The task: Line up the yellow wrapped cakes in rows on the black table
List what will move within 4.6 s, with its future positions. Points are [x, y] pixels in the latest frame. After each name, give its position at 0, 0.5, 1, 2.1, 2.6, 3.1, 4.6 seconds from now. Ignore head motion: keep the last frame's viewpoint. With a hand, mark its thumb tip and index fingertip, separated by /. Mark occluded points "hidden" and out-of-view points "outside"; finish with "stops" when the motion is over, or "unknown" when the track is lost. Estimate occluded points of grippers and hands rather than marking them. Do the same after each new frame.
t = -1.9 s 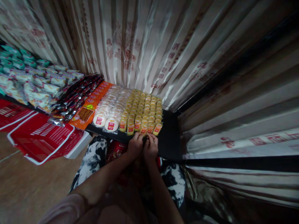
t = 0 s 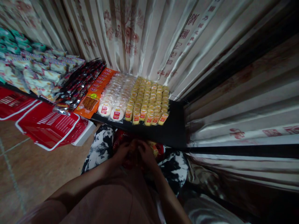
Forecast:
yellow wrapped cake: hidden [135, 141] [136, 138] [142, 119] [143, 118] stops
left hand: [133, 147]/[133, 144] [133, 147]/[135, 141] [133, 140]/[138, 138] [140, 130]/[143, 123] [140, 129]/[144, 123] [139, 130]/[143, 122] [142, 129]/[146, 122]
right hand: [140, 147]/[137, 141] [141, 141]/[141, 138] [141, 145]/[138, 135] [148, 127]/[146, 124] [148, 128]/[145, 124] [150, 128]/[149, 119] [147, 125]/[149, 117]

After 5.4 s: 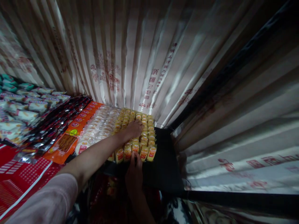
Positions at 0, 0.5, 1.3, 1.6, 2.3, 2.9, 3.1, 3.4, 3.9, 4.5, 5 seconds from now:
left hand: [141, 130]/[142, 130] [142, 127]/[142, 128] [142, 124]/[141, 122] [144, 123]/[143, 118] [141, 124]/[141, 120] [143, 125]/[144, 121] [141, 130]/[141, 125] [140, 130]/[141, 125] [138, 140]/[139, 137] [137, 145]/[139, 139] unknown

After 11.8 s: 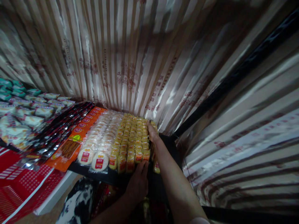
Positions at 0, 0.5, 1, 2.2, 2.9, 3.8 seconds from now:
yellow wrapped cake: [157, 167] [157, 166] [158, 166] [158, 156] [153, 154] [152, 157]

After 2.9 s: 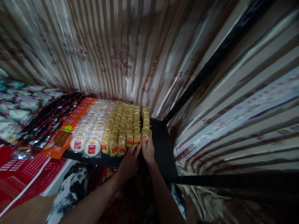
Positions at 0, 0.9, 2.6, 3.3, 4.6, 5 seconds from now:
right hand: [145, 137]/[149, 131] [145, 137]/[149, 130] [151, 114]/[145, 112] [159, 132]/[154, 127] [145, 141]/[147, 134] [144, 141]/[145, 135]

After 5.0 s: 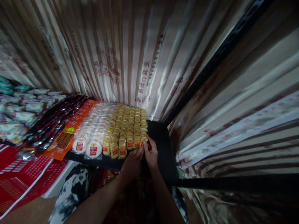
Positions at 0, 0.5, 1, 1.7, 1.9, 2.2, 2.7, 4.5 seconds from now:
left hand: [140, 161]/[145, 150] [139, 161]/[144, 149] [140, 161]/[144, 149] [140, 160]/[144, 149] [139, 161]/[144, 149] [140, 161]/[144, 149] [141, 159]/[149, 155] [142, 156]/[148, 146]

